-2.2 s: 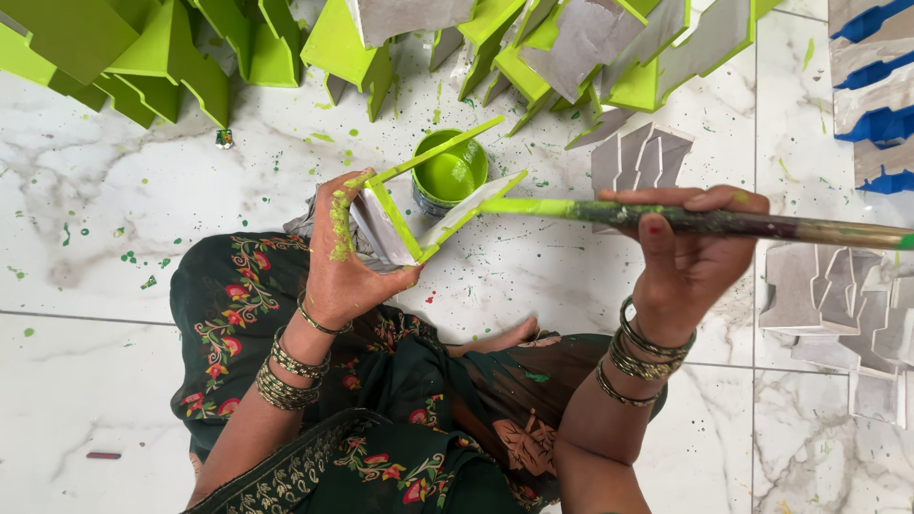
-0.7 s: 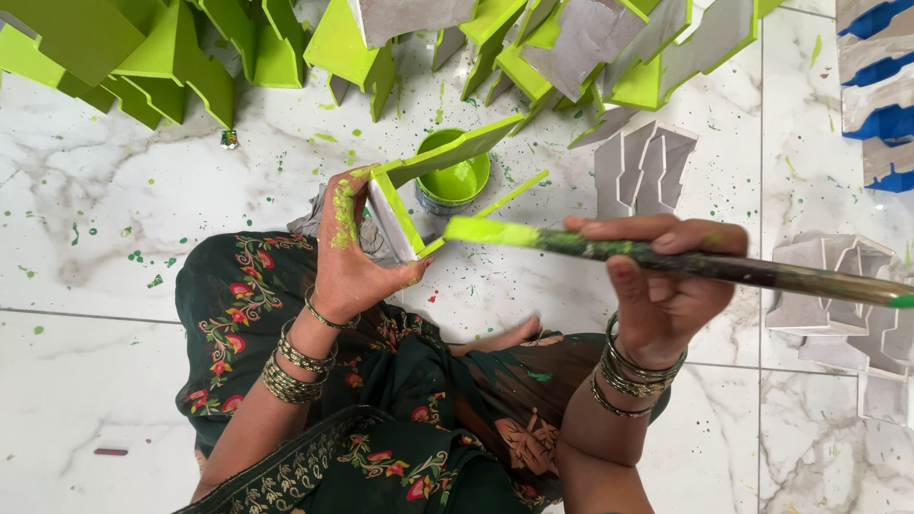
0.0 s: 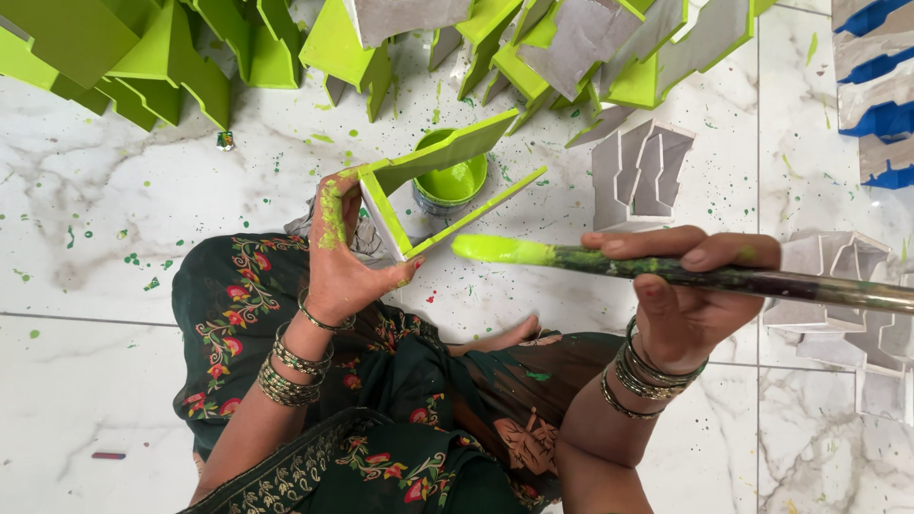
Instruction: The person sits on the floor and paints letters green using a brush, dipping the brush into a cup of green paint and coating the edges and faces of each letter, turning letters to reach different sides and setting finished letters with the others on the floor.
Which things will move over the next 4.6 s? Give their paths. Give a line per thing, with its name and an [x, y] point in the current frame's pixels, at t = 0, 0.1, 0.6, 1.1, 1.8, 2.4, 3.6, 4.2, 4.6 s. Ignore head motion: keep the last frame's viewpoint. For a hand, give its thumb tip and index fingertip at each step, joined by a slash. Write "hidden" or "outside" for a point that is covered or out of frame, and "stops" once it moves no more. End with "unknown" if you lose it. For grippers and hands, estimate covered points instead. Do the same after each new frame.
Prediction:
green and white U-shaped letter piece: [431, 190] [433, 191] [425, 189] [433, 201] [445, 213] [425, 195] [427, 195] [401, 157] [343, 114]
long paintbrush: [685, 271] [684, 269] [719, 248] [723, 228] [636, 247] [649, 224] [730, 200] [689, 173] [589, 165]
left hand: [418, 260]/[372, 170] [421, 261]/[374, 172] [414, 257]/[367, 170] [419, 267]/[371, 179] [431, 276]/[393, 183] [415, 260]/[373, 173] [416, 264]/[371, 176] [307, 172]/[350, 149] [272, 119]/[330, 101]
right hand: [644, 277]/[699, 249] [644, 274]/[697, 249] [668, 233]/[721, 235] [686, 206]/[737, 216] [593, 243]/[640, 233] [626, 225]/[672, 210] [729, 189]/[775, 196] [698, 155]/[715, 168] [561, 160]/[585, 151]

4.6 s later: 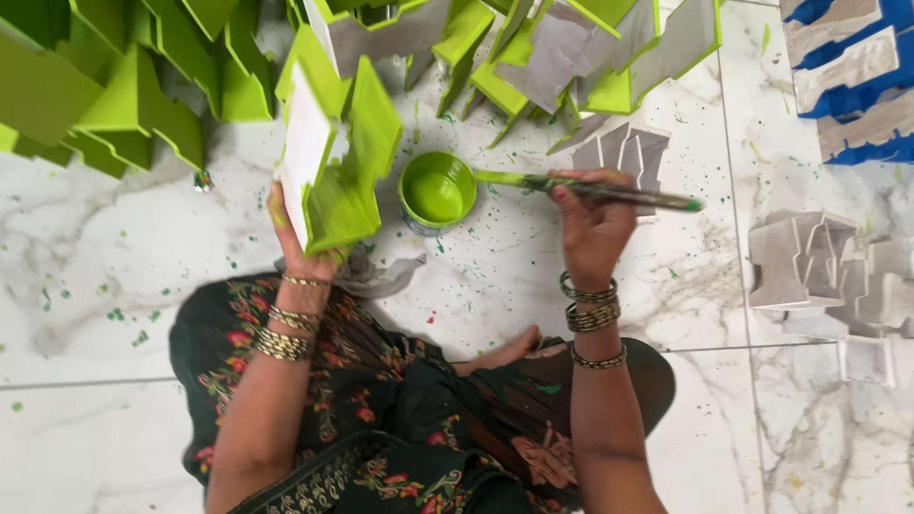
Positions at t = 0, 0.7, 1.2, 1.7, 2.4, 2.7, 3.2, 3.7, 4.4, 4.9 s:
green and white U-shaped letter piece: [336, 157] [320, 190] [353, 221] [339, 204] [366, 220] [380, 220] [419, 252] [438, 246] [421, 226] [391, 212]
long paintbrush: [588, 190] [495, 197] [514, 222] [526, 209] [546, 200] [550, 184] [647, 170] [740, 186] [659, 155] [645, 161]
left hand: [264, 171]/[320, 145] [270, 193]/[339, 174] [281, 214]/[332, 190] [284, 212]/[340, 192] [316, 212]/[371, 205] [326, 208]/[378, 197] [370, 219]/[422, 214] [388, 215]/[435, 210] [376, 224]/[441, 225] [335, 228]/[397, 221]
right hand: [560, 186]/[583, 177] [477, 203]/[484, 189] [495, 224]/[509, 212] [521, 204]/[537, 193] [573, 195]/[581, 190] [575, 179]/[590, 165] [679, 164]/[692, 118] [756, 184]/[784, 161] [697, 161]/[684, 153] [687, 163]/[675, 161]

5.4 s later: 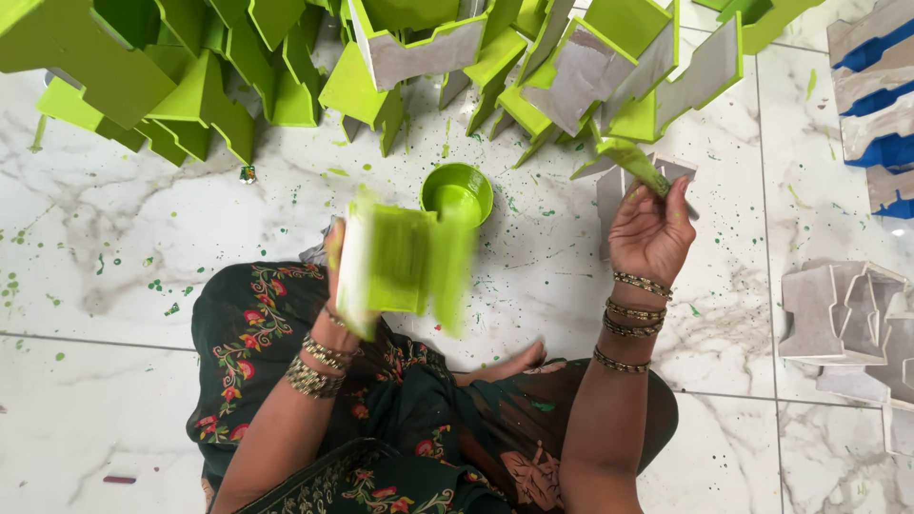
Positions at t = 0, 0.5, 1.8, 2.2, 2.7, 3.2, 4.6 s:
green and white U-shaped letter piece: [403, 260] [463, 272] [423, 194] [405, 197] [426, 176] [451, 207] [495, 188]
long paintbrush: [646, 173] [654, 168] [684, 178] [644, 172] [651, 183] [674, 179] [548, 288]
left hand: [340, 222]/[394, 207] [439, 330]/[416, 236] [360, 200]/[423, 192] [369, 212]/[439, 212] [354, 231]/[388, 205] [415, 281]/[386, 219] [433, 262]/[430, 220]
right hand: [686, 180]/[675, 180] [695, 178]/[679, 169] [727, 186]/[716, 179] [679, 178]/[669, 173] [685, 191]/[676, 185] [718, 194]/[706, 185] [484, 252]/[525, 245]

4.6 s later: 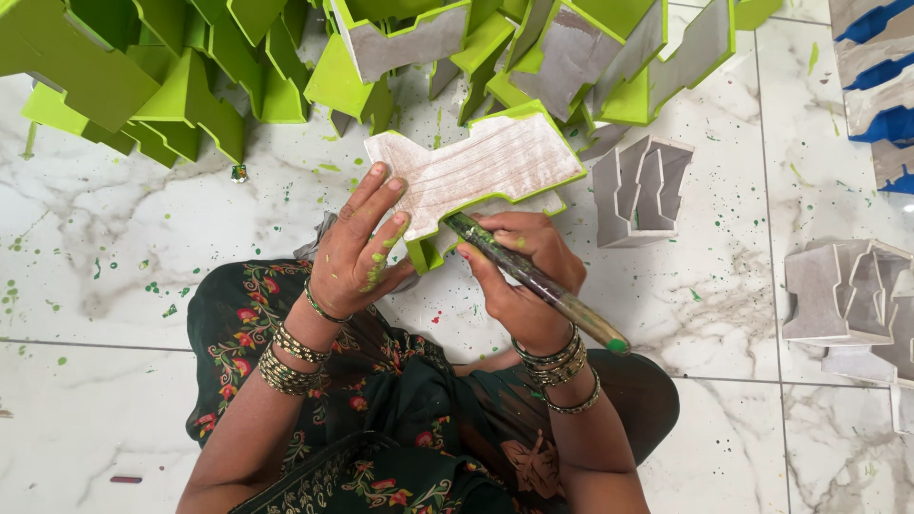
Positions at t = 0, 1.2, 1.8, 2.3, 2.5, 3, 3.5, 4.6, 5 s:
green and white U-shaped letter piece: [474, 177] [477, 173] [461, 176] [457, 179] [450, 176] [468, 182] [456, 175] [450, 177] [457, 187]
long paintbrush: [528, 277] [585, 336] [606, 381] [533, 309] [558, 334] [560, 293] [632, 352] [637, 313] [584, 290]
left hand: [416, 255]/[407, 212] [422, 247]/[411, 207] [406, 247]/[398, 208] [399, 261]/[397, 212] [393, 257]/[392, 207] [405, 261]/[409, 213] [398, 254]/[403, 205] stops
right hand: [462, 243]/[502, 234] [509, 299]/[537, 285] [532, 330]/[557, 321] [472, 278]/[495, 265] [496, 305]/[519, 289] [494, 259]/[516, 246] [552, 304]/[588, 293] [563, 283]/[592, 280] [542, 268]/[541, 282]

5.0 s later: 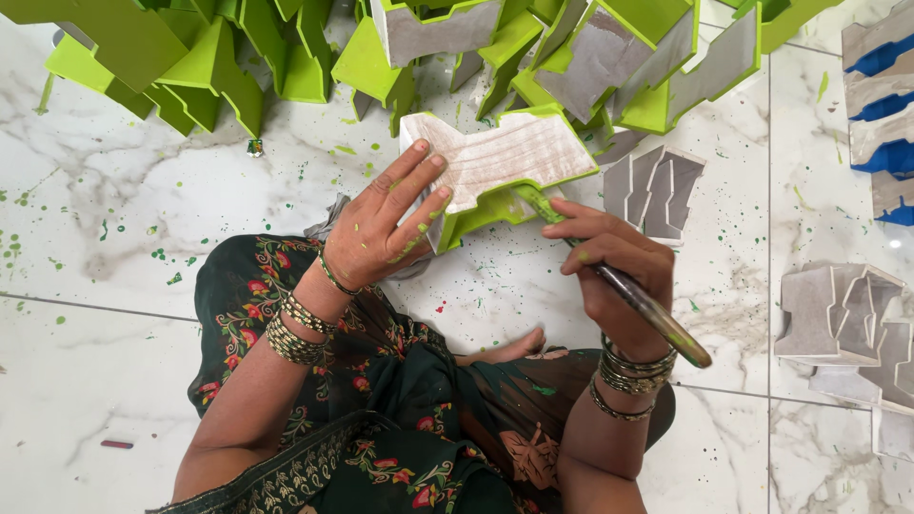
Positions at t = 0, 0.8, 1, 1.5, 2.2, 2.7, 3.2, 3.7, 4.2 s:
green and white U-shaped letter piece: [494, 168] [508, 168] [490, 155] [502, 168] [438, 120] [408, 123] [395, 150] [396, 151] [422, 161]
long paintbrush: [614, 276] [613, 277] [637, 301] [620, 262] [653, 226] [498, 190] [532, 195] [635, 209] [606, 221]
left hand: [424, 231]/[449, 185] [434, 219]/[466, 191] [427, 207]/[454, 178] [435, 219]/[464, 189] [386, 207]/[404, 146] [367, 216]/[375, 144] [350, 239]/[361, 176] [351, 239]/[360, 173] [366, 243]/[388, 183]
right hand: [573, 253]/[574, 264] [570, 259]/[572, 269] [619, 300]/[617, 305] [576, 240]/[581, 249] [610, 229]/[628, 215] [486, 197]/[486, 184] [515, 197]/[517, 187] [595, 197]/[619, 191] [556, 197]/[589, 195]

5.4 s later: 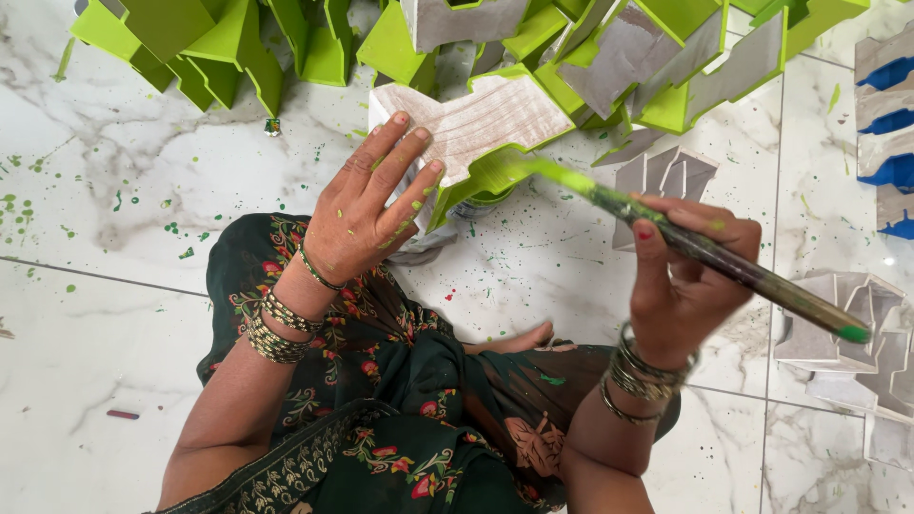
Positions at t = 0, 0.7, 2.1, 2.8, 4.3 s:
green and white U-shaped letter piece: [468, 138] [476, 140] [489, 150] stops
long paintbrush: [693, 246] [674, 229] [659, 208] [676, 215] [675, 220]
left hand: [407, 218]/[441, 161] [416, 213]/[448, 157] [428, 209]/[457, 174] [430, 211]/[460, 172] [423, 211]/[459, 173]
right hand: [637, 220]/[677, 222] [629, 207]/[665, 209] [599, 182]/[632, 176] [620, 191]/[649, 190] [631, 210]/[652, 222]

